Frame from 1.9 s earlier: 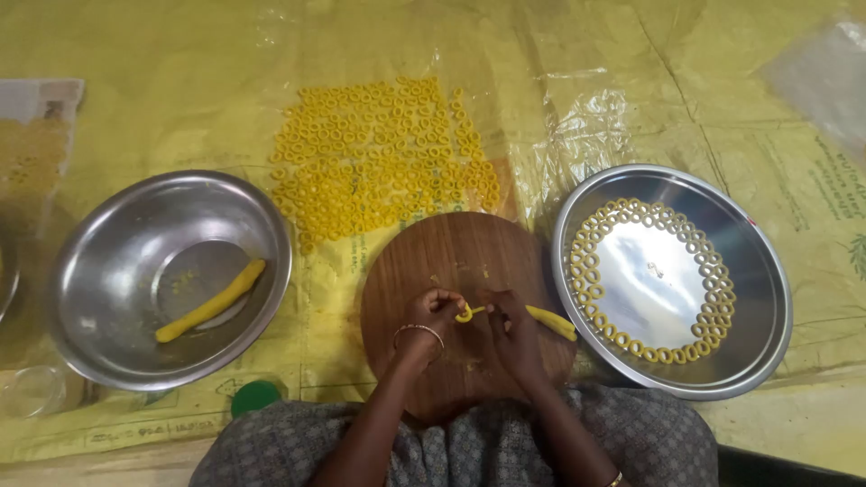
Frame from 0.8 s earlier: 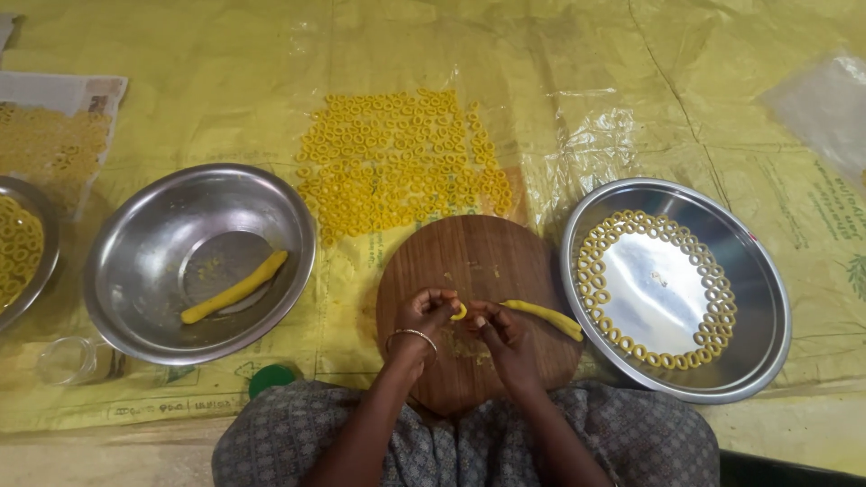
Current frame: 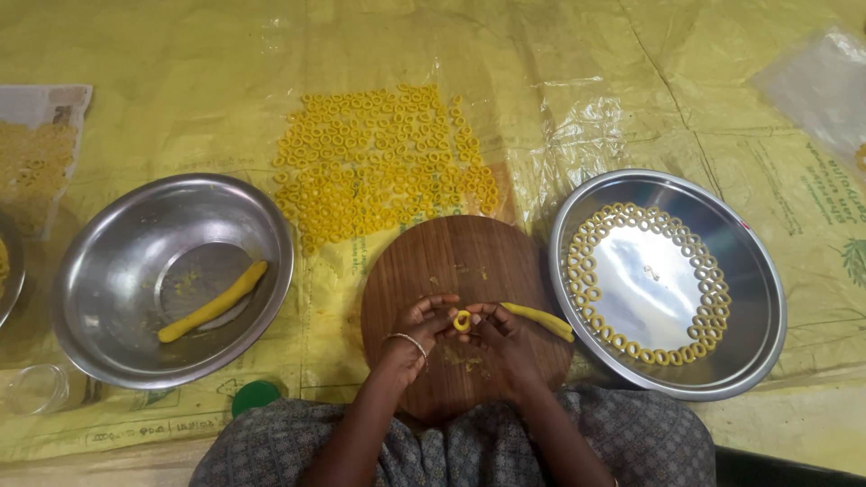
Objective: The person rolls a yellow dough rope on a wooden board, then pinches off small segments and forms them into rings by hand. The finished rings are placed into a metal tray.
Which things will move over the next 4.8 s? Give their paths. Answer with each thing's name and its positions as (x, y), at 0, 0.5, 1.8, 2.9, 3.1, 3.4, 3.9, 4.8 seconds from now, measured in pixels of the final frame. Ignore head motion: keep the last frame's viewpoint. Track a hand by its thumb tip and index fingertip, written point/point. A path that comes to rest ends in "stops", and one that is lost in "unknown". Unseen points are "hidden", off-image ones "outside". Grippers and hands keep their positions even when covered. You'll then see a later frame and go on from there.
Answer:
left hand: (454, 310)/(456, 300) (458, 313)/(456, 301) (453, 306)/(462, 316) (462, 314)/(460, 311) (462, 311)/(460, 309) (457, 305)/(457, 303) (458, 302)/(461, 307) (473, 320)/(468, 302)
right hand: (476, 317)/(467, 312) (479, 316)/(471, 310) (479, 316)/(470, 312) (589, 340)/(592, 339) (619, 385)/(629, 362) (620, 355)/(622, 350) (575, 304)/(576, 293) (587, 276)/(588, 270)

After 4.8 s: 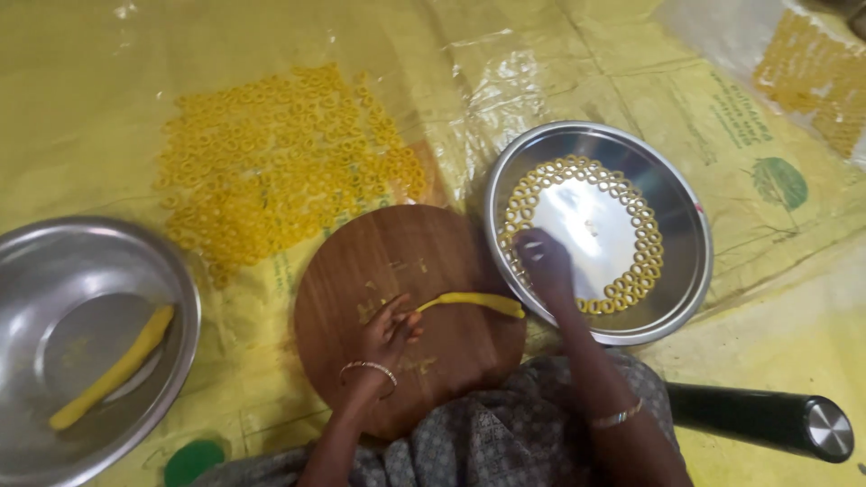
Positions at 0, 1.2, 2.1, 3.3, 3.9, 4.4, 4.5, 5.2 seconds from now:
tapered yellow dough rope: (472, 298) (476, 293) (438, 308) (410, 301) (404, 312) (406, 318) (414, 329) (406, 310)
left hand: (414, 316)/(407, 296) (409, 313)/(405, 303) (404, 326)/(400, 291) (287, 336)/(281, 321) (305, 316)/(306, 312) (310, 313)/(310, 307) stops
right hand: (519, 248)/(520, 241) (544, 239)/(549, 235) (465, 322)/(455, 305) (363, 339)/(349, 301) (364, 366)/(350, 331) (356, 374)/(342, 339) (354, 370)/(342, 335) (366, 357)/(358, 322)

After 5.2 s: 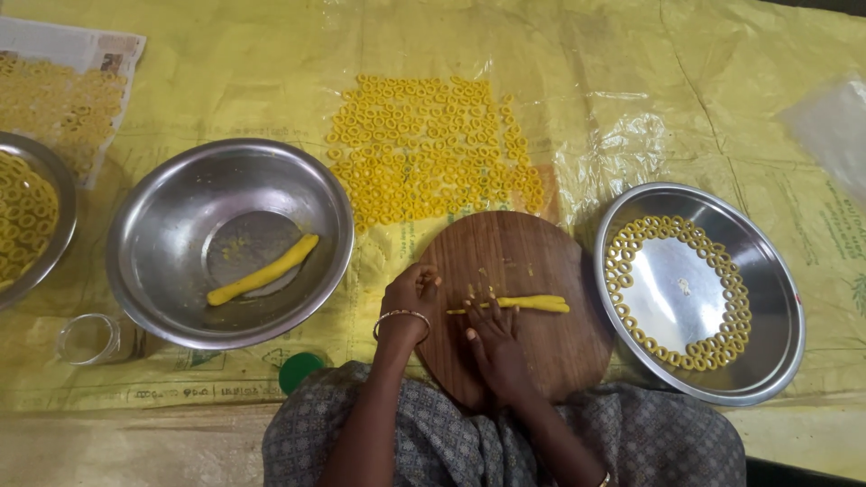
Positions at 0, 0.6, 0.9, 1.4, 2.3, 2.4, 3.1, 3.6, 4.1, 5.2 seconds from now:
right hand: (467, 335)/(465, 303) (466, 339)/(468, 303) (468, 330)/(469, 295) (486, 339)/(488, 304) (485, 328)/(491, 294) (484, 334)/(489, 299) (491, 322)/(494, 288) (489, 324)/(500, 286) (498, 328)/(503, 292) (498, 331)/(502, 295)

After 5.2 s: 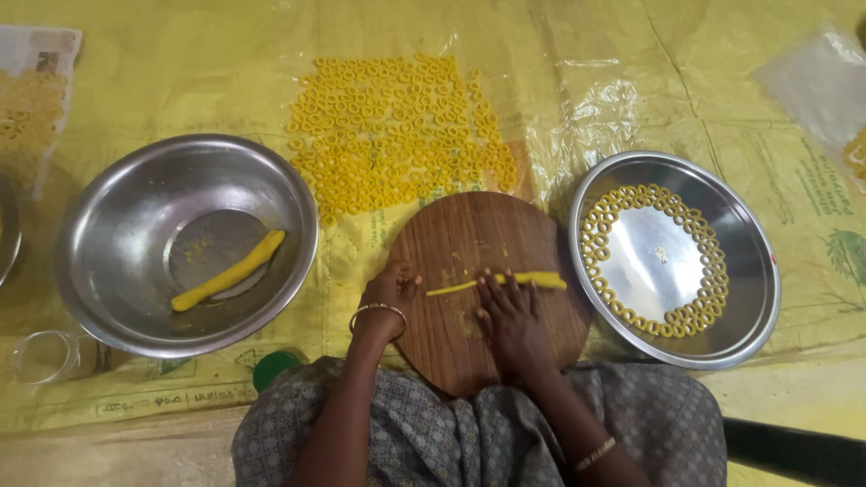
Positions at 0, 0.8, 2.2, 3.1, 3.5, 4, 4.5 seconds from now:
tapered yellow dough rope: (503, 279) (510, 269) (513, 284) (520, 269) stops
right hand: (480, 314)/(483, 278) (490, 293)/(494, 260) (513, 312)/(512, 278) (506, 288)/(516, 254) (507, 279)/(518, 246) (512, 279)/(521, 246) (518, 280)/(526, 248)

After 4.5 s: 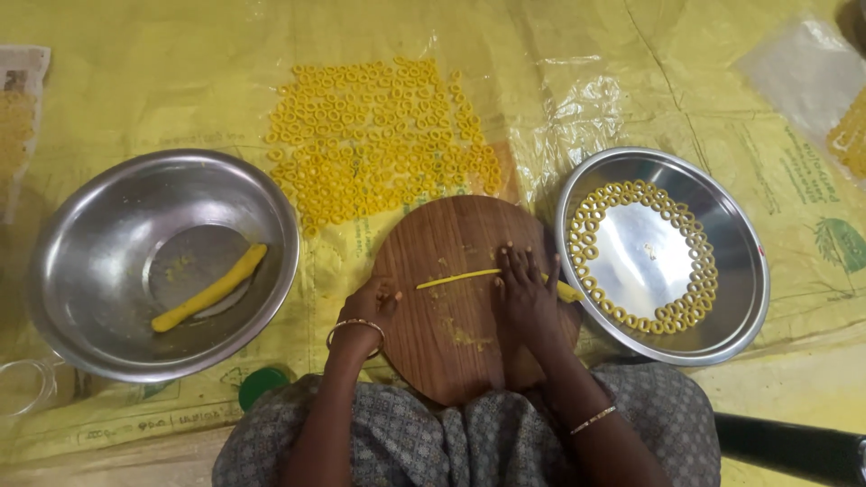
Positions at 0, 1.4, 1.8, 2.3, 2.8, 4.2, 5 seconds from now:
tapered yellow dough rope: (503, 272) (504, 266) (510, 273) (515, 279) (515, 282) (517, 287) (523, 287)
left hand: (401, 294)/(392, 282) (401, 300)/(390, 289) (390, 300)/(383, 287) (437, 313)/(442, 270) (436, 291)/(436, 284) (463, 295)/(459, 293) (468, 298)/(464, 297)
right hand: (500, 281)/(506, 248) (502, 282)/(513, 251) (521, 285)/(526, 260) (496, 319)/(489, 304) (482, 316)/(472, 301) (482, 301)/(479, 296) (486, 301)/(477, 292)

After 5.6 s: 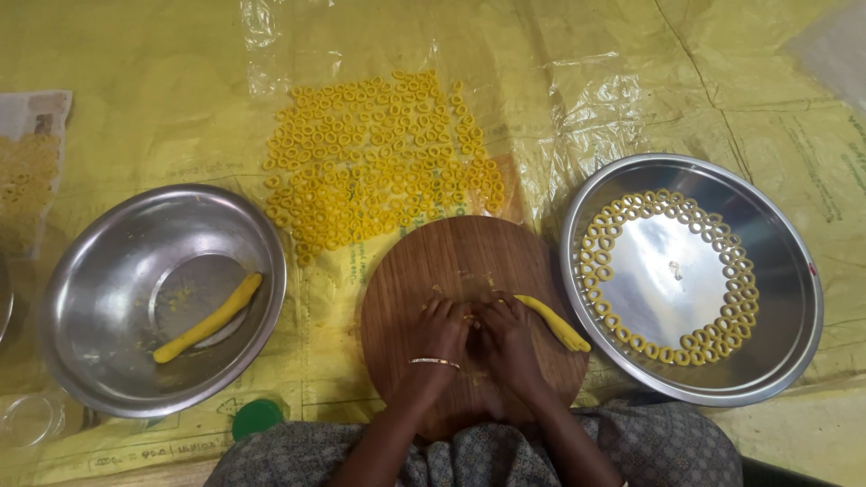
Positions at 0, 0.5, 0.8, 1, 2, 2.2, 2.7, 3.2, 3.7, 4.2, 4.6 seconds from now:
left hand: (468, 320)/(467, 311) (453, 329)/(461, 307) (450, 309)/(449, 304) (456, 301)/(451, 297) (472, 312)/(471, 310) (471, 311)/(470, 309) (464, 309)/(466, 306) (463, 313)/(463, 312) (461, 314)/(459, 304) (463, 302)/(463, 288) (461, 301)/(463, 291)
right hand: (484, 331)/(473, 307) (483, 332)/(477, 321) (472, 333)/(469, 322) (465, 336)/(463, 323) (486, 315)/(480, 307) (486, 315)/(478, 309) (488, 312)/(478, 309) (485, 313)/(475, 311) (484, 311)/(475, 305) (485, 308)/(475, 308) (486, 311)/(480, 312)

